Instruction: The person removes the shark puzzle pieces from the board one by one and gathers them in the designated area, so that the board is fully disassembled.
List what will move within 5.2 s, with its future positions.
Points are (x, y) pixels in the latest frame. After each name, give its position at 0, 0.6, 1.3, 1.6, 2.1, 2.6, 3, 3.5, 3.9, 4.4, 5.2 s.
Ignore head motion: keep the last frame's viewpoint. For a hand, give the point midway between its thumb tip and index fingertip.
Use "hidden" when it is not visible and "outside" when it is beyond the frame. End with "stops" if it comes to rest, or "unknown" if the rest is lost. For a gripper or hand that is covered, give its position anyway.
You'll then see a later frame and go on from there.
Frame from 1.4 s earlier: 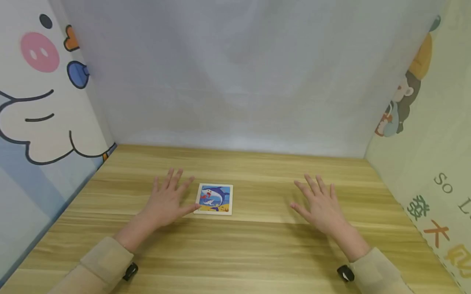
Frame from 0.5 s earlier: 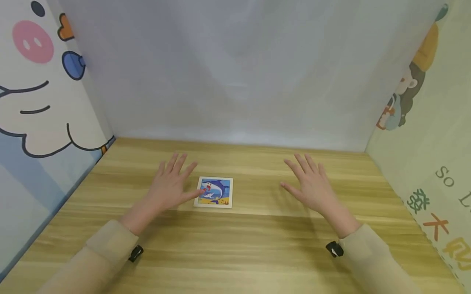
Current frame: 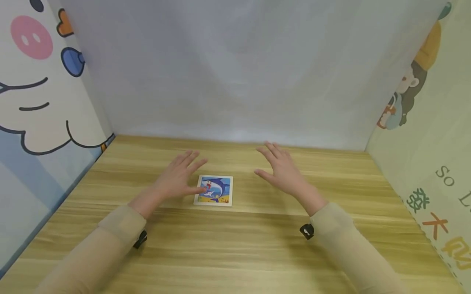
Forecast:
light blue corner puzzle piece: (225, 181) (225, 181) (225, 181) (226, 181) (226, 181) (226, 180) (230, 176) (250, 173) (269, 173) (286, 179) (288, 184)
right hand: (252, 159) (230, 167) (226, 180) (226, 181) (227, 179) (227, 176) (230, 172) (249, 167) (267, 168) (283, 173) (285, 179)

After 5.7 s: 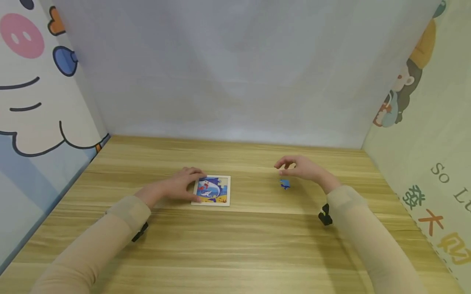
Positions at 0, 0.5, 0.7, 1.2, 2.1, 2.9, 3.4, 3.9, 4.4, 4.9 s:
dark blue shark-back puzzle piece: (213, 180) (213, 180) (213, 180) (213, 180) (213, 180) (214, 180) (216, 175) (226, 167) (245, 167) (262, 175)
right hand: (272, 169) (250, 164) (241, 164) (224, 174) (218, 181) (218, 178) (220, 171) (230, 164) (247, 164) (263, 171)

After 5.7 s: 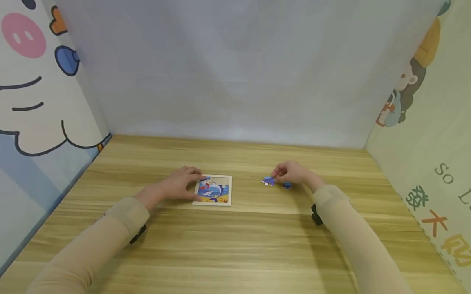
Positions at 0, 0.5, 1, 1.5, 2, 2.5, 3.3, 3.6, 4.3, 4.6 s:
right hand: (269, 177) (263, 170) (245, 165) (225, 168) (212, 176) (208, 181) (208, 177) (207, 175) (207, 175) (210, 172)

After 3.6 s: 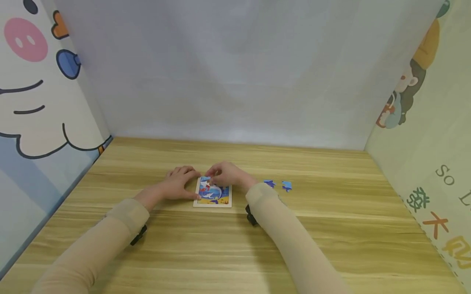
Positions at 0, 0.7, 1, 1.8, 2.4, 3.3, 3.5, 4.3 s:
blue and white shark-nose puzzle piece: (205, 181) (206, 181) (208, 179) (232, 173) (247, 181) stops
right hand: (207, 177) (207, 177) (210, 173) (232, 168) (247, 174) (242, 170) (239, 171) (225, 189)

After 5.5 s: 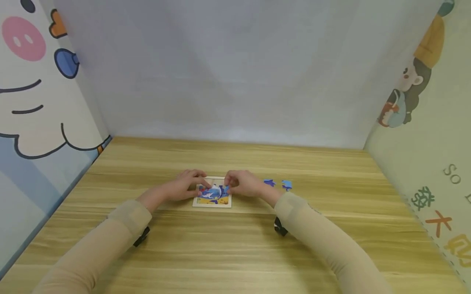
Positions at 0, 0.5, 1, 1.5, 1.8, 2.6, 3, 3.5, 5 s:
blue striped shark-body puzzle piece: (224, 190) (231, 180) (250, 175) (277, 181) (288, 190) (289, 203) stops
right hand: (224, 186) (232, 178) (250, 172) (275, 178) (286, 187) (287, 197) (288, 197) (284, 193) (221, 177)

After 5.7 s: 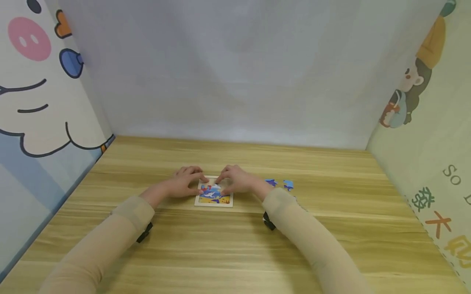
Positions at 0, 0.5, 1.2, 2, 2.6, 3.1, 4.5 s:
pale blue and white puzzle piece: (216, 190) (215, 189) (216, 188) (228, 178) (246, 181) (269, 188) (272, 201)
right hand: (216, 186) (216, 186) (215, 183) (227, 173) (245, 174) (266, 180) (267, 187)

